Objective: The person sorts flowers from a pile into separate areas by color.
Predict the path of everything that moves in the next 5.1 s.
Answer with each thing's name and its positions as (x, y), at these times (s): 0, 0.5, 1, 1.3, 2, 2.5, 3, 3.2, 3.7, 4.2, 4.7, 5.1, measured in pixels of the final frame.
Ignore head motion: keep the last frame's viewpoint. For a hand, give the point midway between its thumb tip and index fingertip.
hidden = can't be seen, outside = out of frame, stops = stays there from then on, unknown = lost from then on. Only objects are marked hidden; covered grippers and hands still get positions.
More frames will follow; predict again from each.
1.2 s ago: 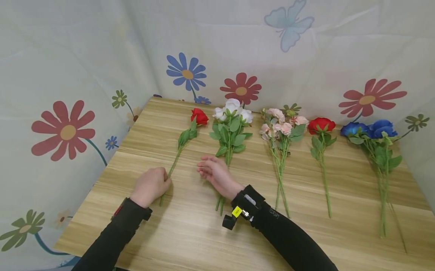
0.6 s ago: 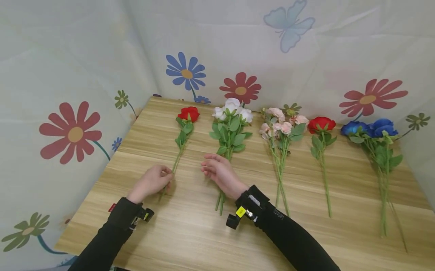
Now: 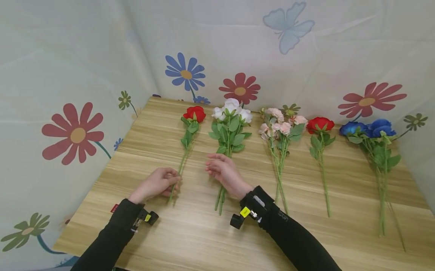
red rose with leafy stem: (188, 140) (194, 127) (217, 116) (235, 115) (253, 125) (260, 127) (284, 133) (296, 134) (322, 141) (321, 145) (322, 146) (326, 147)
left hand: (186, 177) (193, 170) (215, 163) (230, 165) (247, 172) (252, 175) (251, 172) (251, 171) (252, 172) (250, 175) stops
right hand: (213, 159) (222, 156) (237, 150) (246, 145) (251, 145) (259, 144) (282, 150) (295, 151) (324, 153) (324, 160) (328, 164) (328, 168)

